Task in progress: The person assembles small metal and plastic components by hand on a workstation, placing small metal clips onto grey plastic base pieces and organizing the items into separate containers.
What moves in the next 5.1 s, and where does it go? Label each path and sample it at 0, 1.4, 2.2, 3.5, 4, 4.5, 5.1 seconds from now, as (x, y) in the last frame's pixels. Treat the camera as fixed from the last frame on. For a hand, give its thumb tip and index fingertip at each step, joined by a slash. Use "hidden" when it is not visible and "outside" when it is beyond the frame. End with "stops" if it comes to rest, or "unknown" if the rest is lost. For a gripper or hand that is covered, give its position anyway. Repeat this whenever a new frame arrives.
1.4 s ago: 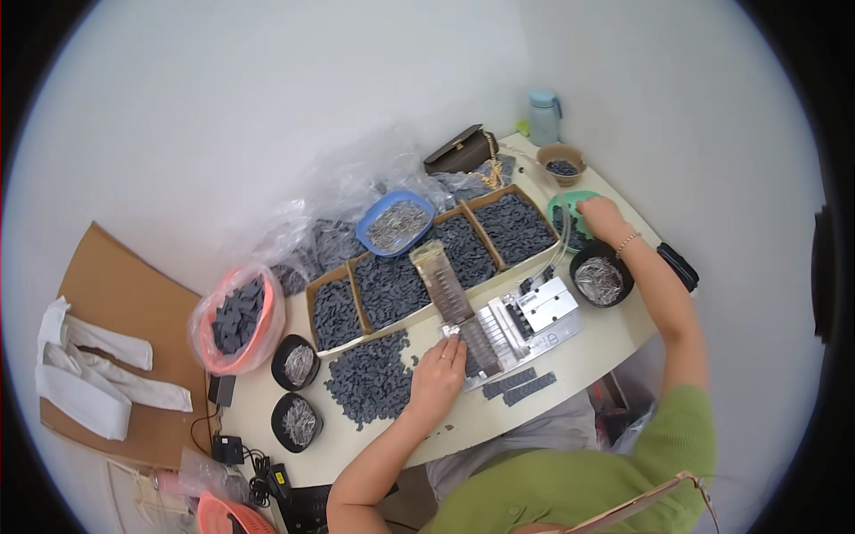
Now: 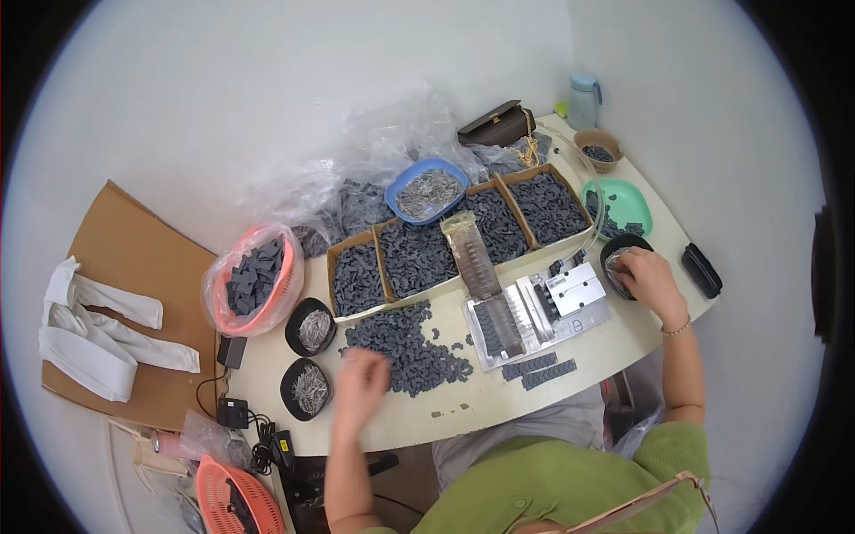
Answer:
left hand: (378, 368)/(375, 366) (319, 330)/(315, 327) (306, 330)/(302, 333) (492, 348)/(476, 311) (501, 351)/(484, 309) (502, 344)/(490, 306) (503, 364)/(494, 326)
right hand: (625, 276)/(624, 269) (518, 378)/(514, 339) (446, 200)/(441, 199) (498, 318)/(498, 310) (516, 337)/(507, 315) (514, 358)/(513, 322) (517, 327)/(501, 303)

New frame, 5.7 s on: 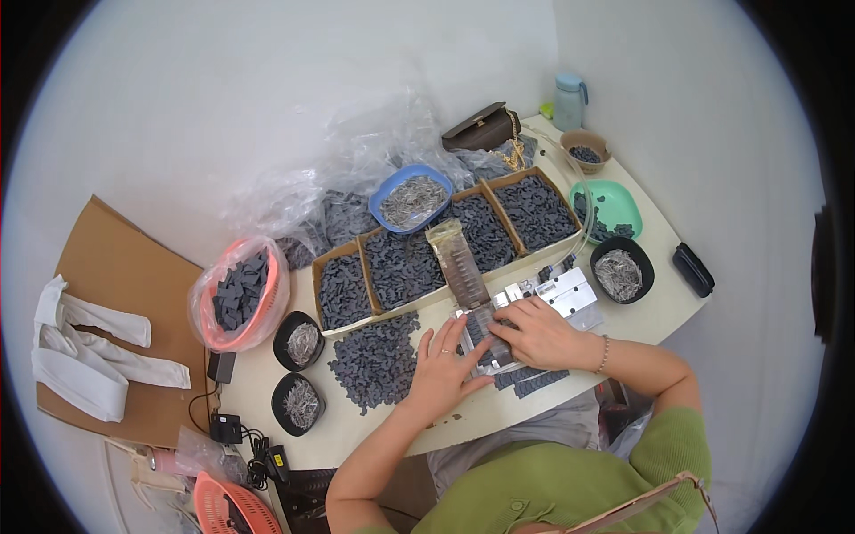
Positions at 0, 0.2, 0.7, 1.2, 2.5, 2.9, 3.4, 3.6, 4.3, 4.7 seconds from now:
hinged brown jig cover: (457, 263) (457, 263) (457, 263) (457, 263) (487, 333) (487, 326) (458, 263) stops
grey linked strip: (481, 343) (481, 343) (481, 343) (481, 343) hidden hidden (474, 328) (398, 290) (353, 262) hidden
left hand: (489, 380)/(486, 338) (492, 376)/(482, 331) (493, 378)/(479, 337) (492, 378)/(479, 337) (433, 342)/(430, 322) (462, 361)/(463, 349) (479, 350)/(476, 347) (374, 288)/(372, 287) (356, 280)/(356, 276) (437, 322)/(439, 313)
right hand: (516, 343)/(496, 326) (511, 338)/(494, 325) (495, 340)/(494, 325) (492, 328)/(493, 320) (511, 393)/(498, 384) (503, 334)/(493, 324) (523, 232)/(519, 228) (535, 243)/(534, 242) (507, 285)/(489, 278) (500, 324)/(481, 314)

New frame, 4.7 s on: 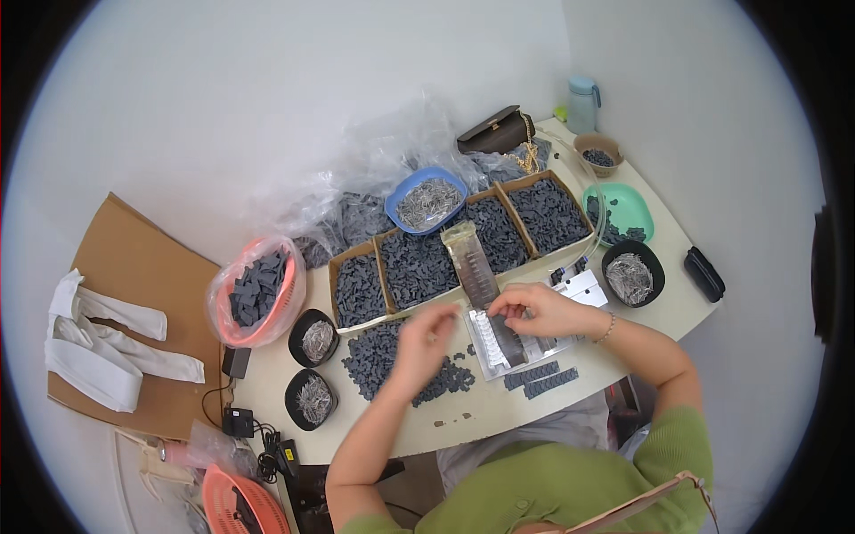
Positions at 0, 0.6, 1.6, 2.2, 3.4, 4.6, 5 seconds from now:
left hand: (447, 323)/(450, 314) (499, 369)/(497, 359) (407, 293)/(407, 286) (488, 368)/(496, 352) (446, 343)/(444, 339) (429, 387)/(388, 339) (459, 386)/(430, 335)
right hand: (509, 325)/(491, 315) (512, 347)/(494, 342) (509, 333)/(496, 324) (497, 246)/(493, 245) (486, 336)/(483, 331) (451, 339)/(451, 334) (495, 335)/(494, 329)

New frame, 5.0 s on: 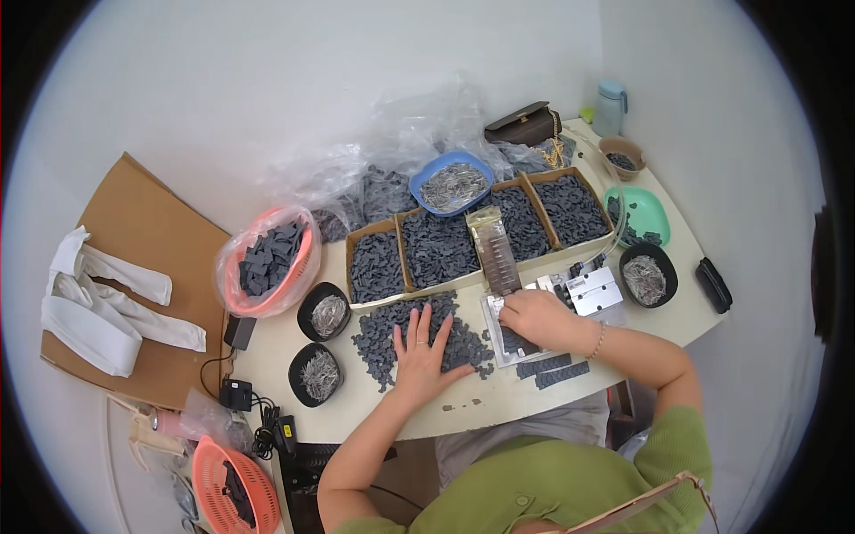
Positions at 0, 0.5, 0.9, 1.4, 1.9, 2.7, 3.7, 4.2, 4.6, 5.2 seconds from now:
left hand: (469, 373)/(446, 317) (463, 340)/(466, 329) (454, 339)/(455, 326) (457, 322)/(461, 314) (474, 311)/(482, 305) (497, 316)/(495, 309) (321, 368)/(316, 365) (314, 367)/(310, 364) (390, 350)/(389, 337) (517, 346)/(523, 332)
right hand: (512, 323)/(512, 317) (514, 343)/(515, 330) (483, 338)/(475, 329) (518, 323)/(509, 313) (526, 328)/(508, 313) (637, 208)/(634, 204) (533, 306)/(522, 293) (636, 280)/(637, 274) (551, 334)/(542, 327) (548, 352)/(535, 341)

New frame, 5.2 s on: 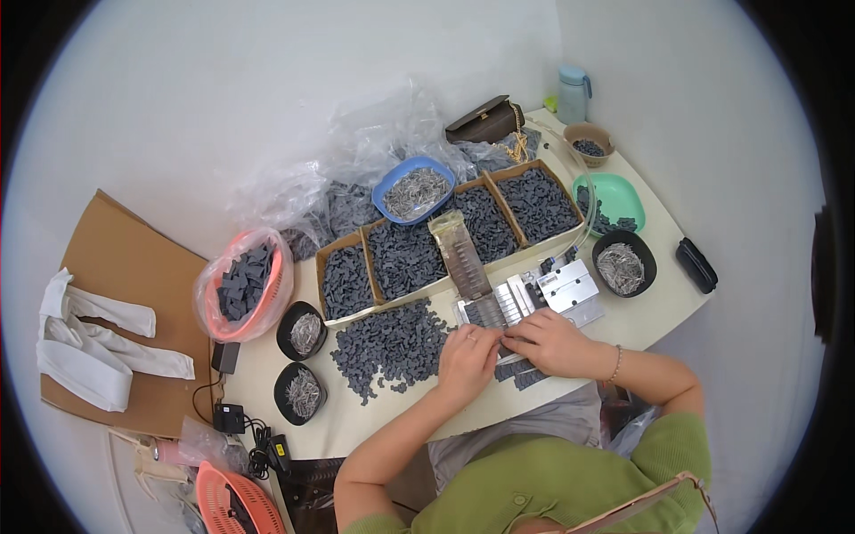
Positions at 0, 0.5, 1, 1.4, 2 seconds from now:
left hand: (494, 348)/(498, 334) (314, 323)/(308, 316) (309, 340)/(306, 337) (308, 337)/(304, 333) (491, 343)/(492, 331)
right hand: (526, 351)/(511, 342) (527, 357)/(508, 343) (437, 203)/(433, 202) (433, 203)/(433, 201) (446, 244)/(449, 241)

